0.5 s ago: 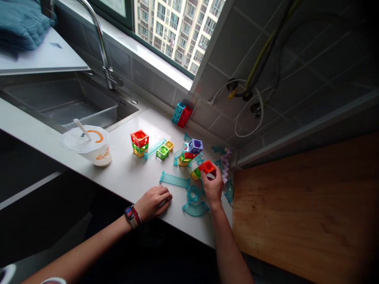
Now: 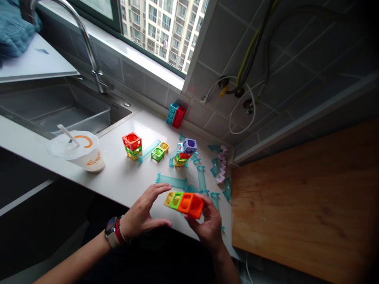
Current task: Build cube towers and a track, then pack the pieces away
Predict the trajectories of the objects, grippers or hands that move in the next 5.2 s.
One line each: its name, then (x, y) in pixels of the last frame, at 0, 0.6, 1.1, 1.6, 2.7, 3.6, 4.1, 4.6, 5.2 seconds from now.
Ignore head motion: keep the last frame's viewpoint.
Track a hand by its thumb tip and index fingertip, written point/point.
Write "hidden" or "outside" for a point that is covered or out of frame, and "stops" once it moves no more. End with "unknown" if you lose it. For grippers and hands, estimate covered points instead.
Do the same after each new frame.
orange cube: (191, 205) (184, 197) (155, 158) (129, 134) (134, 136) (139, 137) (174, 193) (171, 197) (170, 195)
green cube: (176, 200) (144, 207) (138, 185) stops
yellow cube: (169, 199) (139, 219) (138, 193) (138, 189) stops
orange cube: (132, 141) (132, 141) (132, 141) (132, 141) (128, 145) (135, 144) (165, 195) (169, 203) (169, 202)
small translucent teal track piece: (196, 160) (196, 160) (196, 160) (196, 160) (196, 160) (196, 160) (196, 160) (196, 160) (194, 150)
left hand: (171, 222)/(172, 191) (149, 214)/(149, 205) (146, 189)/(142, 177) (121, 169)/(119, 158) (136, 153)/(130, 143) (138, 153)/(134, 144) (139, 154)/(129, 140) (158, 171)/(159, 154) (185, 153)/(185, 145)
right hand: (187, 215)/(196, 196) (180, 208)/(186, 191) (155, 168)/(160, 150) (132, 137)/(124, 124) (128, 147)/(127, 128) (132, 148)/(136, 129) (167, 203)/(178, 181) (177, 197)/(185, 172) (194, 154)/(197, 145)

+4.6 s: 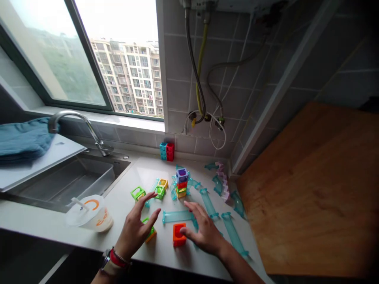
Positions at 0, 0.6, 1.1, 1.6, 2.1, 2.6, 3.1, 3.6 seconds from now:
purple cube: (182, 175) (182, 175) (182, 175) (181, 174) (182, 174) (182, 174) (195, 178) (194, 200)
small translucent teal track piece: (196, 185) (191, 176) (203, 188) hidden hidden hidden hidden (207, 184)
left hand: (158, 210)/(156, 193) (181, 183)/(180, 175) (180, 185)/(179, 176) (181, 186)/(180, 174) (181, 186)/(180, 176) stops
right hand: (182, 230)/(184, 202) (191, 181)/(192, 171) (205, 176)/(209, 172) (185, 180)/(185, 165) (184, 178)/(180, 167) (184, 178)/(180, 167) (194, 182)/(194, 170) (190, 198)/(188, 184)

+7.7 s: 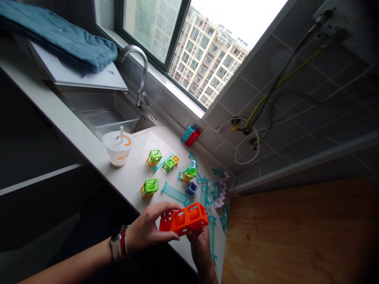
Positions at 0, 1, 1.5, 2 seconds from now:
orange cube: (180, 221) (169, 217) (218, 134) (210, 140)
orange cube: (167, 222) (202, 170) (218, 146) (208, 147)
orange cube: (196, 216) (168, 215) (219, 120) (214, 131)
left hand: (178, 240)/(180, 210) (168, 223)/(173, 203) (222, 136)/(218, 117) (214, 141)/(212, 129)
right hand: (187, 230)/(185, 215) (184, 231)/(182, 227) (182, 232)/(178, 232) (194, 236)/(188, 230)

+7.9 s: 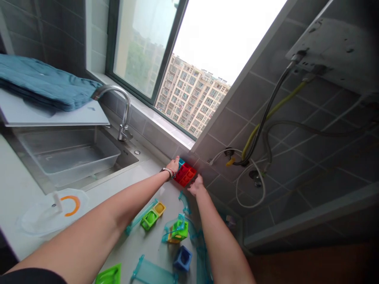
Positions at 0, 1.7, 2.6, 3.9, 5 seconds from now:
green cube: (109, 276) (109, 276) outside outside outside
left hand: (181, 164)/(179, 162) outside outside outside/(128, 260) unknown

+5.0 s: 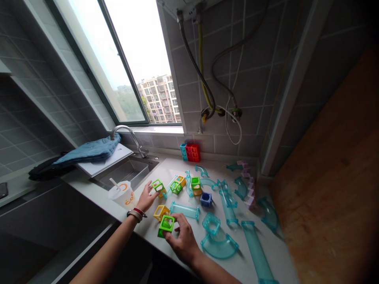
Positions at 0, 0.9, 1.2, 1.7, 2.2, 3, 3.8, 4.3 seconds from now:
green cube: (166, 226) (166, 227) (166, 225) (159, 242) (165, 230) (176, 220) (177, 221) (175, 224)
green cube: (157, 185) (155, 186) (148, 180) (160, 203) (164, 201) (159, 210) (165, 214) (164, 216)
yellow cube: (161, 192) (162, 190) (158, 181) (172, 209) (171, 209) (154, 228) (158, 234) (156, 236)
right hand: (166, 235)/(168, 219) (165, 236)/(167, 220) (166, 237)/(167, 219) (158, 259)/(159, 229) (164, 243)/(167, 225) (175, 219)/(179, 221) (176, 219)/(180, 223) (173, 222)/(177, 227)

